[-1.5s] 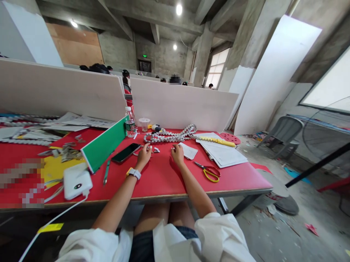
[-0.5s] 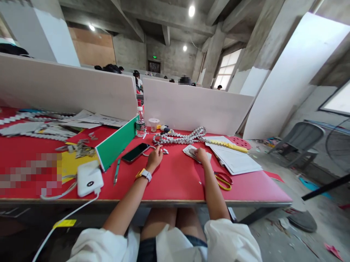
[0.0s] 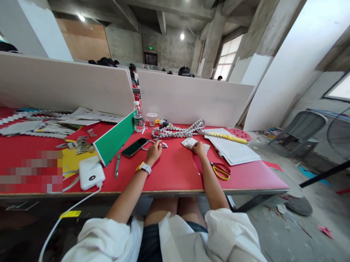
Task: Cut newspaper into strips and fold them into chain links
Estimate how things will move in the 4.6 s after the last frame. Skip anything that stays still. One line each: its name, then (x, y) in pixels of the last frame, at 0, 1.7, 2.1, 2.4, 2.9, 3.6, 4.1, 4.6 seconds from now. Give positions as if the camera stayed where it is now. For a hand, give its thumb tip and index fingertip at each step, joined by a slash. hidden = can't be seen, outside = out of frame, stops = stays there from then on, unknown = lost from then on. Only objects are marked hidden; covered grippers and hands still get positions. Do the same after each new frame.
newspaper strip: (190, 143) (167, 146) (165, 147) (166, 147) (165, 147) (169, 146) (173, 144) (174, 146)
left hand: (161, 145)/(162, 141) (165, 144)/(166, 139) (166, 143)/(167, 141) (165, 142)/(167, 143) (166, 144)/(166, 144) (166, 145)/(167, 144) (170, 148)/(169, 147) (169, 148)/(170, 149)
right hand: (193, 147)/(193, 148) (169, 142)/(173, 140) (168, 142)/(169, 143) (169, 141)/(169, 144) (169, 141)/(168, 144) (169, 143)/(169, 144) (170, 143)/(171, 144) (171, 143)/(174, 142)

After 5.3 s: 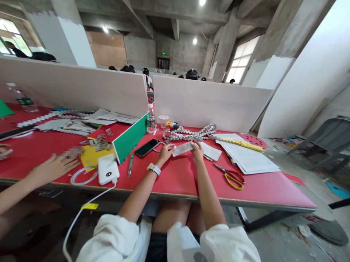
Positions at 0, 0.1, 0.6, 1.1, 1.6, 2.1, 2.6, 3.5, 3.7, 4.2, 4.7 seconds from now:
left hand: (176, 148)/(176, 146) (174, 147)/(175, 145) (174, 148)/(178, 146) (175, 149)/(179, 145) (175, 149)/(179, 147) (176, 148)/(178, 146) (175, 147)/(176, 145) (178, 151)/(177, 152) (179, 151)/(178, 152) (180, 153)/(179, 153) (182, 154)/(181, 154)
right hand: (191, 144)/(194, 141) (187, 145)/(190, 143) (177, 148)/(178, 148) (177, 148)/(178, 145) (176, 150)/(177, 148) (175, 150)/(176, 148) (177, 149)/(175, 147) (179, 148)/(180, 146) (180, 148)/(180, 146) (181, 147)/(182, 146) (182, 145)/(182, 146)

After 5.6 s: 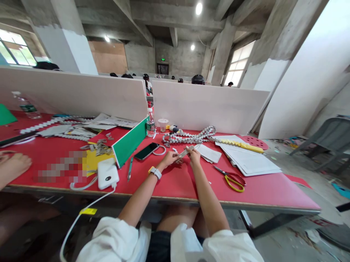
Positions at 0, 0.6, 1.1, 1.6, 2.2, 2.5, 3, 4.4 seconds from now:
left hand: (182, 157)/(182, 158) (181, 155)/(181, 157) (181, 156)/(180, 158) (177, 153)/(177, 154) (176, 154)/(176, 153) (176, 154)/(176, 153) (177, 153)/(180, 152) (176, 152)/(179, 150)
right hand: (186, 147)/(188, 148) (180, 150)/(180, 150) (188, 148)/(190, 147) (186, 148)/(188, 147) (181, 152)/(181, 150) (180, 153)/(179, 152) (178, 154)/(179, 154) (180, 151)/(178, 151)

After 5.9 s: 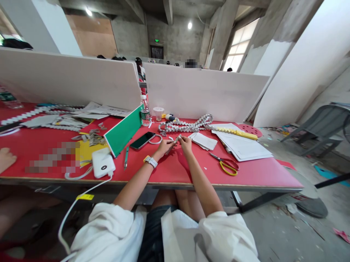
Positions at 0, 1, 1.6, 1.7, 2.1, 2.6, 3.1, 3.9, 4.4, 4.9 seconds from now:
newspaper strip: (175, 141) (183, 143) (179, 142) (178, 142) (179, 143) (175, 140) stops
left hand: (177, 142)/(177, 143) (180, 146)/(179, 149) (173, 143)/(176, 136) (175, 144)/(178, 138) (177, 145)/(180, 146) (175, 142)/(176, 143) (176, 142)/(176, 142) (179, 144)/(176, 145) (179, 143)/(172, 138) (177, 142)/(171, 139)
right hand: (178, 136)/(177, 140) (189, 134)/(188, 137) (178, 140)/(180, 142) (178, 141)/(179, 143) (179, 140)/(180, 142) (176, 140)/(174, 141) (175, 138)/(175, 142) (179, 134)/(178, 140) stops

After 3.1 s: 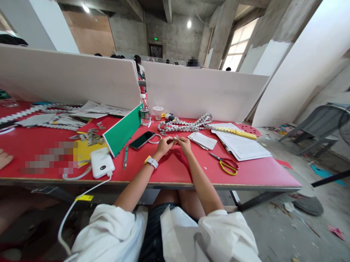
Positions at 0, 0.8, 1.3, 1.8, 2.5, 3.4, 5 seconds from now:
left hand: (176, 142)/(176, 142) (179, 143)/(176, 144) (179, 142)/(172, 137) (177, 141)/(171, 139) (179, 143)/(176, 147) (178, 141)/(176, 147) (151, 141)/(140, 129)
right hand: (176, 138)/(175, 141) (180, 134)/(178, 140) (181, 133)/(178, 138) (179, 134)/(177, 138) (183, 133)/(182, 137) (177, 136)/(175, 137) (180, 139)/(183, 137)

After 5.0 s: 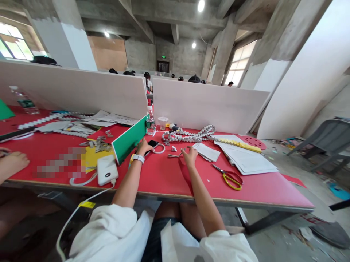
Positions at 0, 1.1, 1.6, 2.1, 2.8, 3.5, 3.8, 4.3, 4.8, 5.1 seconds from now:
newspaper strip: (174, 156) (174, 156) (174, 156) (174, 156) (186, 147) (184, 153) stops
black smartphone: (148, 148) (162, 146) (156, 149) stops
left hand: (154, 151)/(144, 139) (155, 137)/(158, 139) unknown
right hand: (183, 150)/(186, 148) (157, 156)/(163, 148) (160, 151)/(162, 149) (179, 152)/(180, 152) (183, 149)/(185, 149) (179, 150)/(181, 151) stops

